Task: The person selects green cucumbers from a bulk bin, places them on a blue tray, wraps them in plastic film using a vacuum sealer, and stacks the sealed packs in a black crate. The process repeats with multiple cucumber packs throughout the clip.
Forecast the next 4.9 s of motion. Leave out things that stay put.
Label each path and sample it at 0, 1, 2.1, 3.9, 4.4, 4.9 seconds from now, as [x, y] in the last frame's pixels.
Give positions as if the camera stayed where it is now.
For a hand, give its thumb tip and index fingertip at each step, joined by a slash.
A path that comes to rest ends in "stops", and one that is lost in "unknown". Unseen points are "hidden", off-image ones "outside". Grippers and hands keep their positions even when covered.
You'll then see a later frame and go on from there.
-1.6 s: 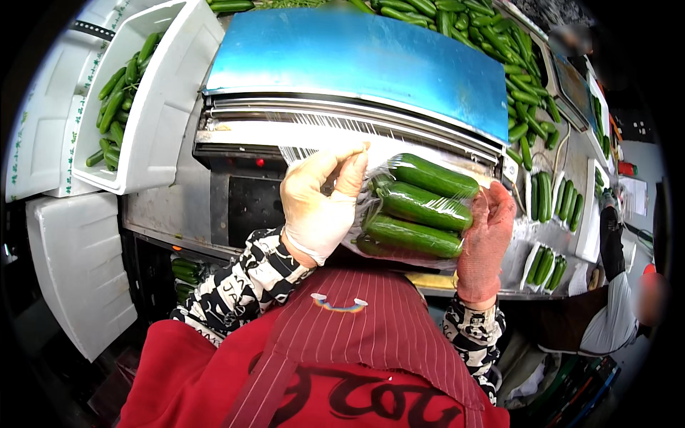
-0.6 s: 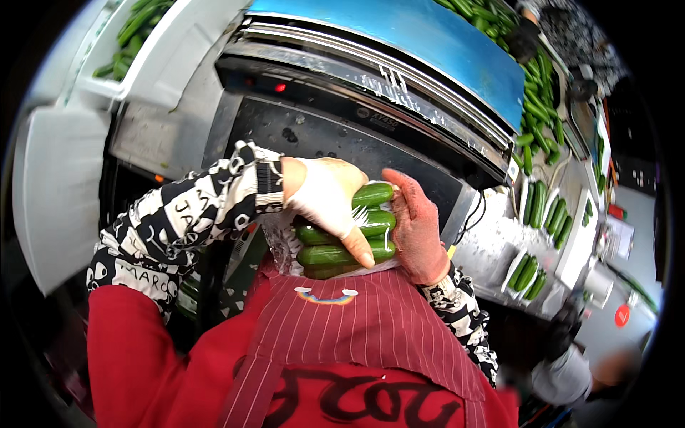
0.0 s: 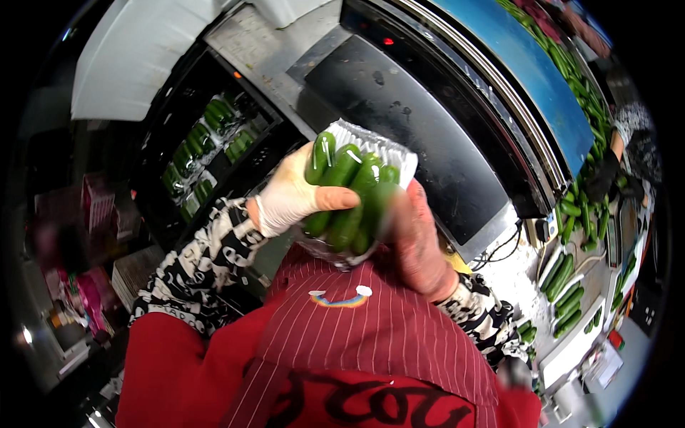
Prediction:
film-wrapped cucumber pack: [353, 193] [182, 206] [219, 174] [231, 181] stops
left hand: [355, 202]/[354, 151] [230, 218]/[225, 178] [233, 209]/[238, 199] [240, 218]/[237, 215] [242, 218]/[240, 213] [250, 218]/[247, 211]
right hand: [396, 196]/[389, 175] [223, 231]/[230, 183] [218, 177]/[229, 160] [240, 193]/[248, 165] [238, 182]/[246, 160] [226, 172]/[234, 155]

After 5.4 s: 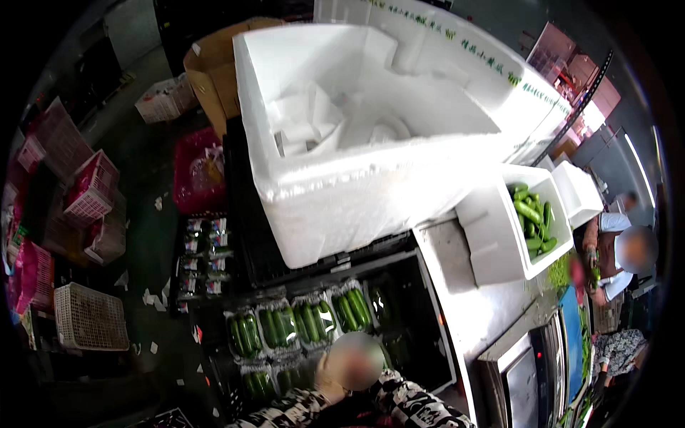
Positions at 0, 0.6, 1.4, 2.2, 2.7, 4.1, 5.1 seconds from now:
long strip of printed labels: [316, 123] [316, 123] [337, 139] [347, 108] outside [578, 413] outside
large white foam box: [359, 144] [359, 144] [340, 128] [341, 125] [368, 123] [380, 135] [380, 135]
left hand: [348, 378]/[348, 357] [355, 376]/[345, 350] [385, 216]/[331, 204] [370, 211]/[317, 198] [345, 195]/[304, 168] [521, 353]/[516, 334] [436, 418]/[454, 380]
right hand: [339, 368]/[342, 353] [367, 356]/[359, 344] [394, 90]/[389, 87] [434, 28]/[437, 30] unknown

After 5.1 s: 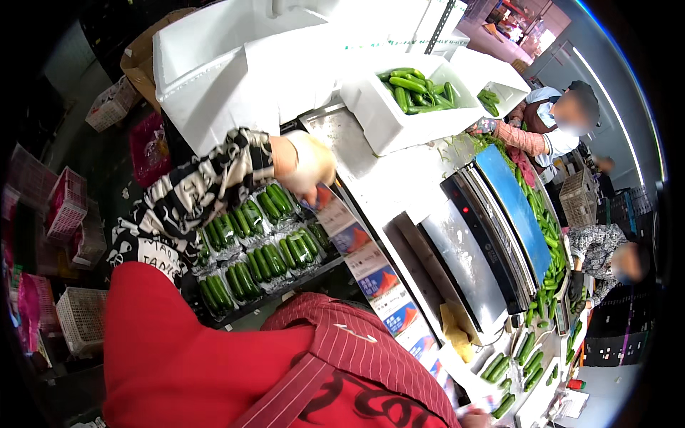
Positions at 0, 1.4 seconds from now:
long strip of printed labels: [377, 281] [468, 269]
left hand: [311, 203]/[318, 180] [417, 180]/[423, 177]
right hand: [468, 418]/[476, 416] [537, 386]/[528, 384]

